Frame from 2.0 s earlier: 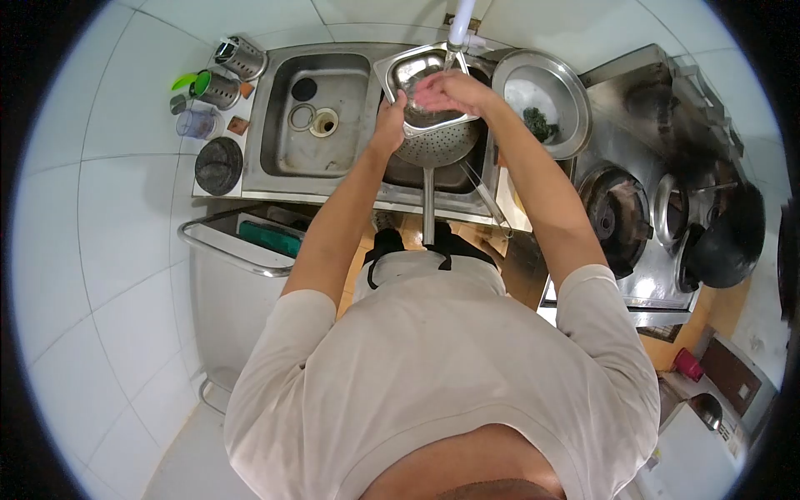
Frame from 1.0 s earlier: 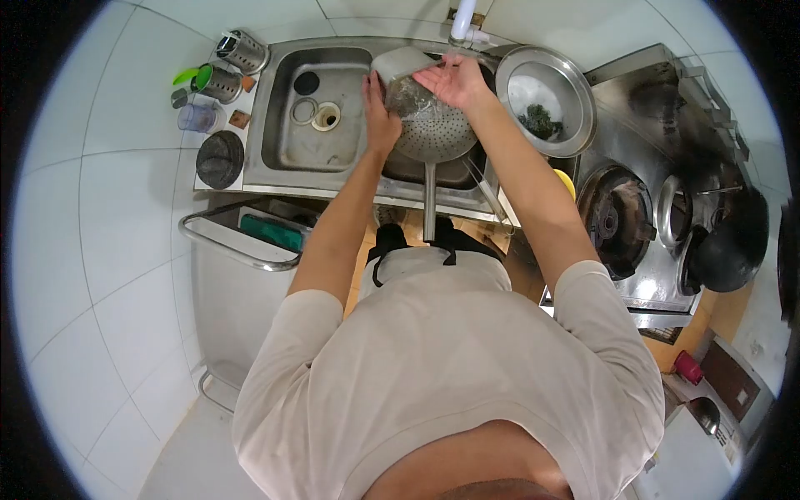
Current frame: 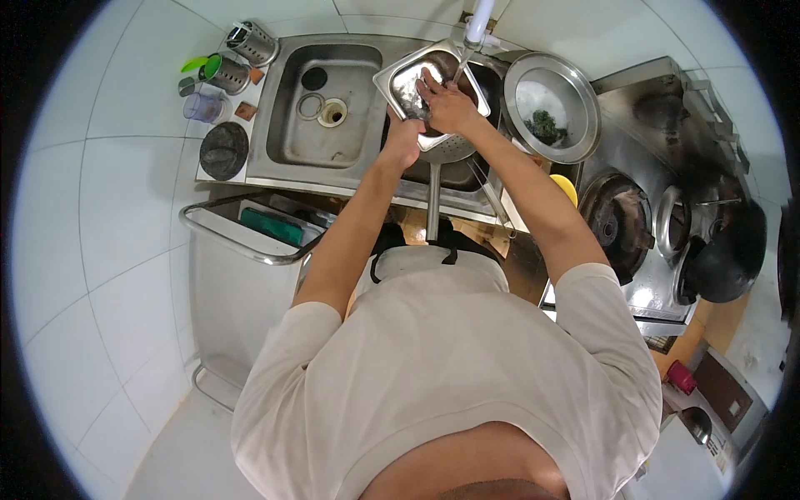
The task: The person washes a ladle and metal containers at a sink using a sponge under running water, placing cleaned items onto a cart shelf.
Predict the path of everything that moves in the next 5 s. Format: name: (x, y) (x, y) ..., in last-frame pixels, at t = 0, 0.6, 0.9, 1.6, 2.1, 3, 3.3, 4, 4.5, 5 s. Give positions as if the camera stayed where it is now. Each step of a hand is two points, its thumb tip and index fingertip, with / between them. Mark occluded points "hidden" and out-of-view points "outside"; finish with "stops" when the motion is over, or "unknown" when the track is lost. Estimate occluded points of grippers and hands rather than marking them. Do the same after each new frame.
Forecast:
square stainless steel container: (429, 94) (437, 95) (442, 95) (431, 103) (406, 87) (394, 112) (384, 105) (384, 132) (372, 125) (381, 135)
dark green scouring pad: (546, 129) (546, 129) (546, 129) (546, 129) (544, 127) (546, 100) (403, 111) (356, 140) (370, 139) (376, 129)
left hand: (421, 128)/(406, 99) (427, 129)/(424, 101) (430, 130)/(430, 101) (417, 131)/(402, 98) (391, 120)/(375, 84) (389, 145)/(350, 121) (384, 141)/(343, 110) (358, 169)/(352, 118) (352, 163)/(354, 127) (361, 167)/(360, 133)
right hand: (433, 112)/(420, 89) (437, 115)/(429, 88) (442, 117)/(431, 86) (457, 77)/(451, 63) (528, 109)/(537, 101) (562, 84)/(533, 85) (413, 96)/(405, 95) (358, 151)/(366, 134) (389, 150)/(377, 128) (381, 130)/(387, 123)

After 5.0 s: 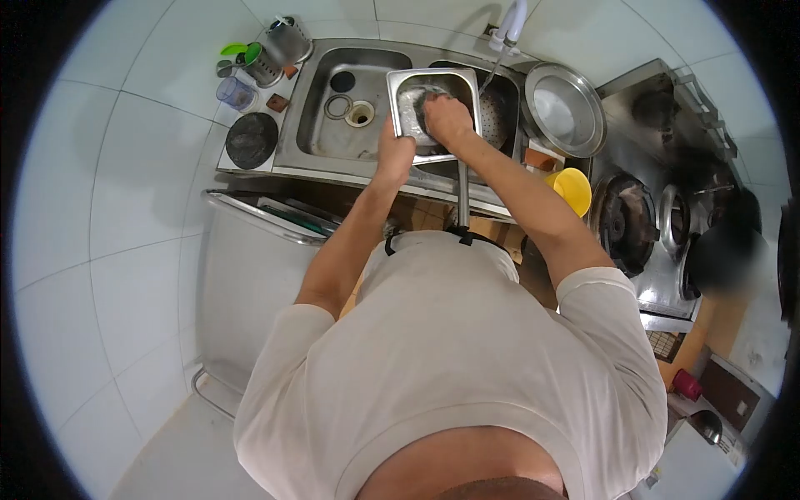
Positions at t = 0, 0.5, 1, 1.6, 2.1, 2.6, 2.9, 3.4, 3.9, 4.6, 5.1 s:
square stainless steel container: (432, 112) (430, 114) (432, 110) (438, 92) (486, 107) (502, 131) (489, 131) (468, 114) (474, 100) (496, 91) (495, 82)
dark green scouring pad: (431, 105) (423, 95) (419, 126) (473, 92) (545, 97) (519, 93) (513, 101) (508, 112) (529, 97) (537, 117) (568, 124)
left hand: (413, 140)/(413, 110) (409, 144)/(406, 112) (413, 126)/(411, 110) (424, 127)/(407, 105) (445, 82)/(459, 90) (481, 109)/(477, 129) (472, 114)/(471, 130) (433, 104)/(452, 99) (444, 95)/(453, 93) (493, 79)/(489, 73) (488, 73)/(483, 71)
right hand: (428, 112)/(432, 108) (423, 110)/(417, 102) (413, 123)/(413, 107) (439, 101)/(446, 92) (538, 88)/(534, 92) (517, 83)/(515, 65) (494, 102)/(496, 90) (496, 120)/(507, 107) (515, 95)/(530, 96) (528, 122)/(535, 111) (563, 108)/(565, 98)

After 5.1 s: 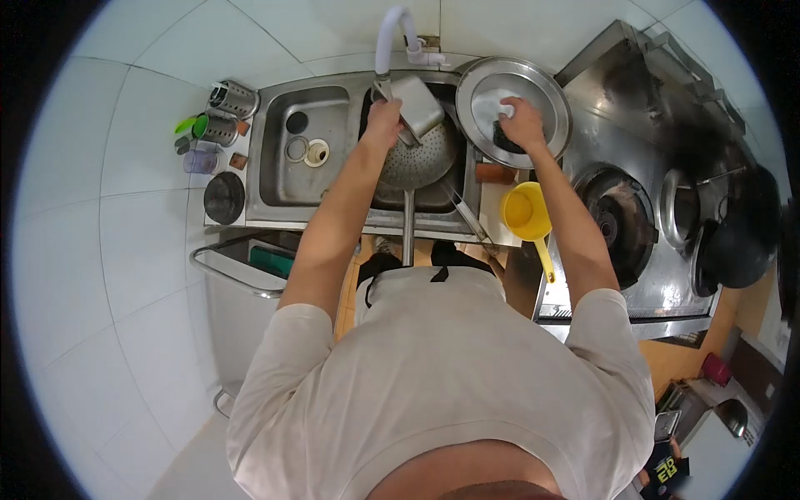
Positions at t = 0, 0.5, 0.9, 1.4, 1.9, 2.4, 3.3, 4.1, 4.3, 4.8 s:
square stainless steel container: (412, 107) (393, 144) (384, 145) (385, 139) (375, 136) (369, 135) (405, 142) (392, 143) (400, 138) (395, 153)
left hand: (400, 101)/(399, 98) (389, 154)/(385, 141) (380, 157)/(376, 142) (379, 156)/(373, 138) (373, 161)/(367, 142) (371, 161)/(364, 142) (385, 158)/(387, 141) (392, 177)/(392, 162) (377, 166)/(353, 141) (374, 172)/(378, 163)
right hand: (502, 115)/(504, 101) (371, 83)/(368, 100) (361, 91)/(365, 100) (350, 96)/(356, 107) (359, 105)/(364, 105) (352, 97)/(369, 105) (377, 104)/(378, 110) (399, 111)/(400, 85) (423, 106)/(417, 85) (406, 122)/(389, 105)

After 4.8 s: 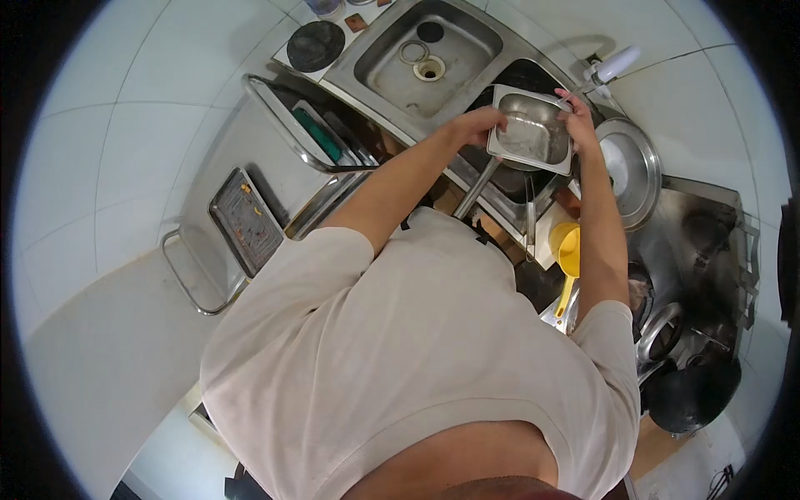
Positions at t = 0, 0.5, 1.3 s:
square stainless steel container: (531, 129) (526, 107) (547, 115)
left hand: (506, 129)/(509, 124) (508, 120)/(506, 102) (536, 112)/(530, 89)
right hand: (558, 115)/(555, 91) (542, 79)/(530, 81) (555, 92)/(544, 100)

